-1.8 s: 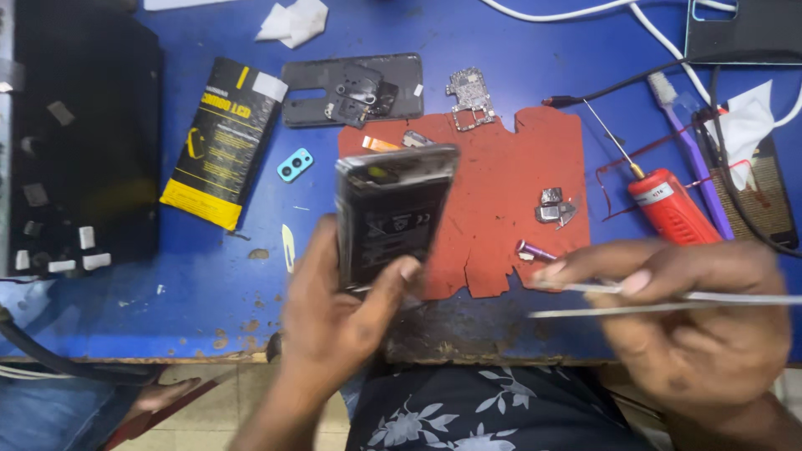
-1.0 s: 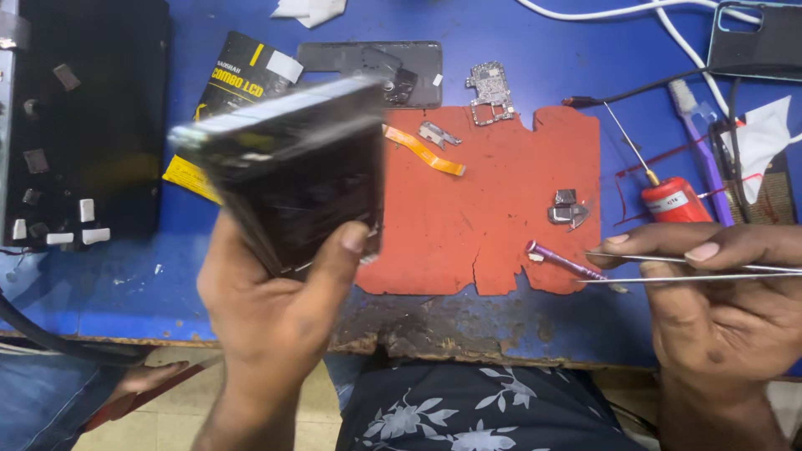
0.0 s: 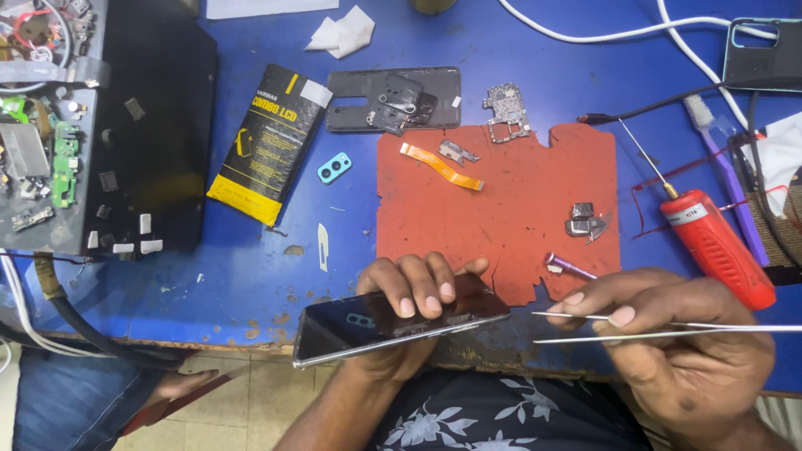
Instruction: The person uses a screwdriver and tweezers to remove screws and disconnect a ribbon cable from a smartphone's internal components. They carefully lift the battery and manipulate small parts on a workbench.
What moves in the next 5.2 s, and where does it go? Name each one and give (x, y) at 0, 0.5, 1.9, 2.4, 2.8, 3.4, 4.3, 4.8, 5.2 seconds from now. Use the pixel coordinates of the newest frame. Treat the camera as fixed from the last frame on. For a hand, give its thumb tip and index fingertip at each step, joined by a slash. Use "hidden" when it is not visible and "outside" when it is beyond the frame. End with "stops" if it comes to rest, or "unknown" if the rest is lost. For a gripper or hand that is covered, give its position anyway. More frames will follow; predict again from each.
opened smartphone with exposed battery: (401, 319) (409, 312) (465, 264) (339, 233) (383, 257) (437, 280) (491, 272) (492, 289) (491, 303)
metal tweezers: (670, 330) (591, 376) (735, 305) (731, 305) (702, 230) (627, 208) stops
left hand: (387, 316)/(401, 314) (428, 325)/(413, 302) (428, 276)/(441, 257) (386, 246)/(364, 228) (365, 265)/(391, 225) (417, 280)/(471, 228) (478, 315)/(421, 218) (484, 342)/(419, 251) (488, 357)/(420, 278)
right hand: (604, 319)/(626, 312) (515, 355)/(536, 342) (696, 289)/(725, 295) (686, 295)/(712, 289) (666, 249)/(669, 221) (639, 209)/(658, 189) (533, 308)/(538, 280) (539, 325)/(535, 299) (538, 332)/(531, 315)

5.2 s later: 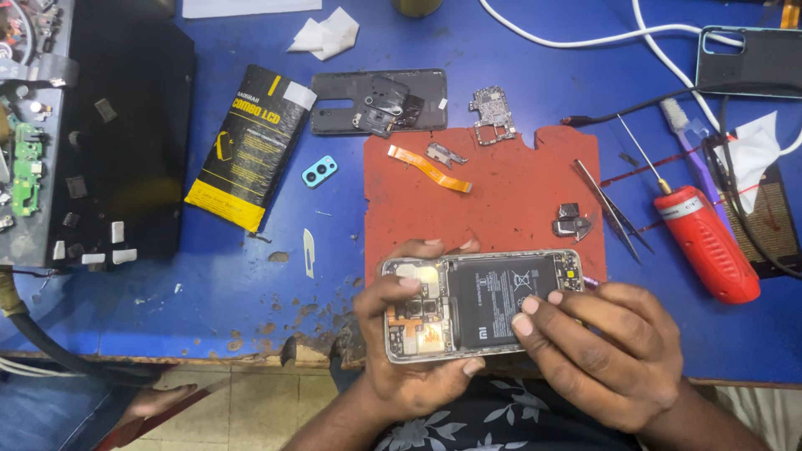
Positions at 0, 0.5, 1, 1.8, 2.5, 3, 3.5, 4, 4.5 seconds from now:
opened smartphone with exposed battery: (482, 306) (481, 314) (481, 313) (433, 249) (452, 246) (470, 240) stops
metal tweezers: (612, 209) (612, 209) (612, 209) (612, 209) (608, 204) (580, 300) (551, 304) (541, 291) (553, 297)
small purple screwdriver: (593, 283) (593, 283) (593, 283) (590, 281) (617, 252) (644, 270) stops
left hand: (480, 360)/(411, 282) (475, 366)/(412, 293) (476, 364)/(412, 298) (402, 261)/(374, 229) (422, 297)/(407, 216) (440, 290)/(436, 216) stops
right hand: (529, 333)/(522, 316) (522, 334)/(516, 333) (522, 337)/(513, 334) (578, 280)/(586, 257) (619, 226)/(638, 210) (552, 317)/(562, 293) (525, 314)/(528, 301) (515, 308)/(528, 284) (525, 309)/(542, 289)

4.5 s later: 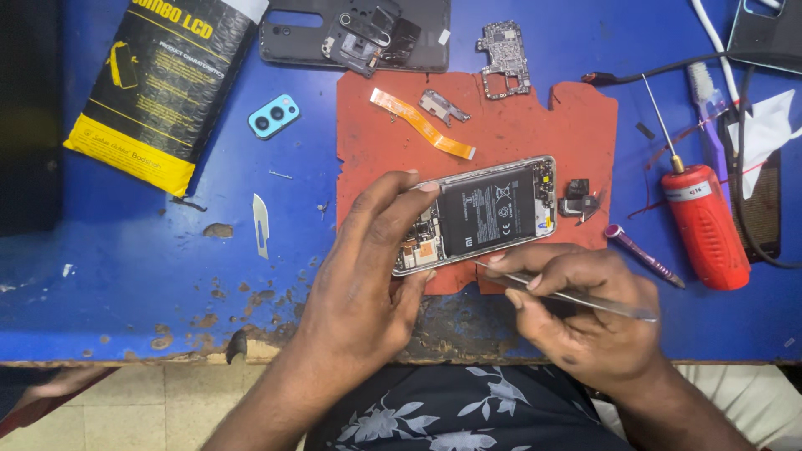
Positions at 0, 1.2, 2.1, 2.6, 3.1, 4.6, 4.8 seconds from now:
opened smartphone with exposed battery: (469, 217) (471, 216) (525, 212) (522, 194) (526, 189) (476, 263) (434, 233)
metal tweezers: (566, 293) (576, 296) hidden hidden (672, 207) hidden (732, 251)
left hand: (427, 274)/(427, 182) (426, 276)/(428, 182) (369, 280)/(313, 230) (364, 263)/(326, 208) (438, 288)/(443, 244) (439, 280)/(431, 251) (418, 251)/(404, 230)
right hand: (518, 296)/(544, 277) (525, 290)/(562, 275) (571, 230)/(587, 200) (579, 224)/(579, 200) (596, 214)/(579, 199) (579, 225)/(571, 199) outside/(682, 222)

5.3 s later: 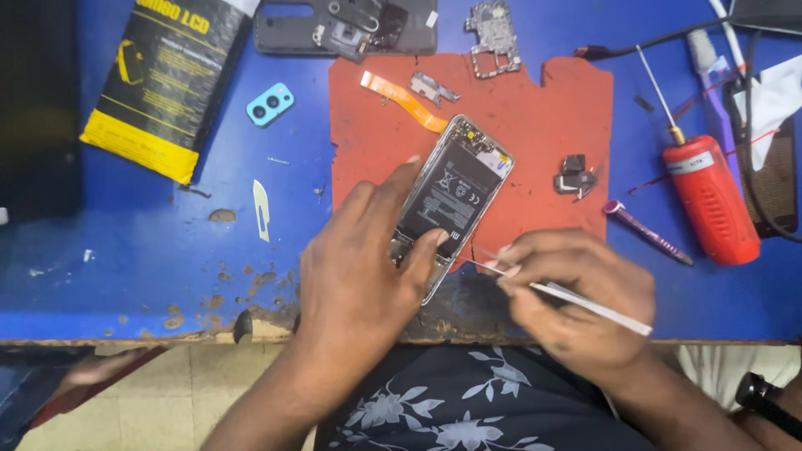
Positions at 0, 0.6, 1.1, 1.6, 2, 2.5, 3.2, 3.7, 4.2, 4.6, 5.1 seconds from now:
metal tweezers: (561, 293) (543, 316) (533, 315) (558, 272) (581, 255) (580, 237) (596, 200) (588, 165) (578, 180) (572, 179) (532, 145)
left hand: (435, 240)/(408, 162) (444, 238)/(422, 148) (444, 240)/(425, 153) (443, 240)/(423, 153) (443, 239)/(423, 150) (444, 241)/(424, 152) (439, 236)/(416, 152) stops
right hand: (508, 281)/(521, 270) (494, 291)/(506, 284) (497, 292)/(508, 284) (503, 253)/(514, 253) (519, 241)/(531, 229) (536, 210)/(551, 203) (559, 189)/(568, 181) (544, 164)/(558, 152) (537, 169)/(546, 162) (524, 157)/(536, 153) (498, 143)/(511, 136)

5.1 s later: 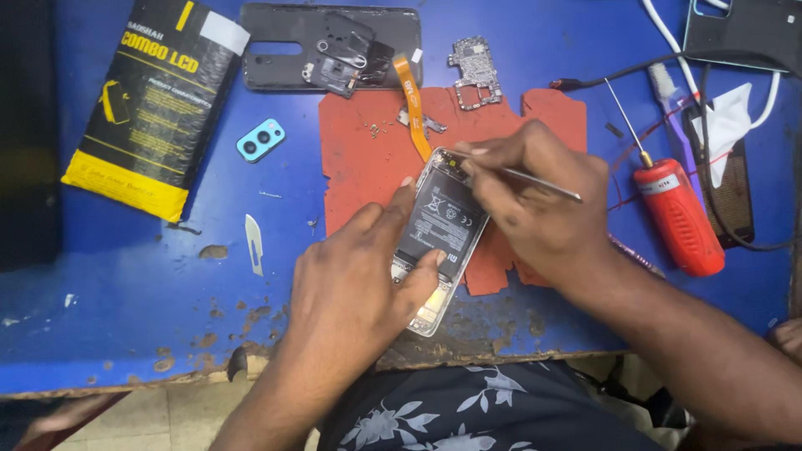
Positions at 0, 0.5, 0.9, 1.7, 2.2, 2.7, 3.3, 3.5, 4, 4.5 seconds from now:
opened smartphone with exposed battery: (439, 241) (433, 238) (432, 237) (417, 238) (421, 221) (428, 219) (432, 223) (431, 226) (436, 228) (440, 231)
metal tweezers: (514, 173) (496, 191) (501, 185) (491, 205) (460, 274) (452, 295) (474, 310) (478, 313) (478, 314) (522, 317)
left hand: (436, 258)/(405, 184) (435, 259)/(404, 182) (433, 257)/(403, 184) (420, 293)/(387, 176) (396, 311)/(388, 191) (387, 310)/(397, 198) (378, 307)/(405, 211) (367, 301)/(404, 214) (383, 285)/(404, 211) (378, 287)/(410, 217)
right hand: (482, 171)/(493, 165) (458, 182)/(471, 173) (455, 204)/(468, 201) (444, 213)/(453, 203) (416, 256)/(431, 255) (406, 295)/(419, 287) (429, 315)/(436, 303) (436, 320)/(447, 309) (443, 324)/(453, 312) (479, 323)/(490, 316)

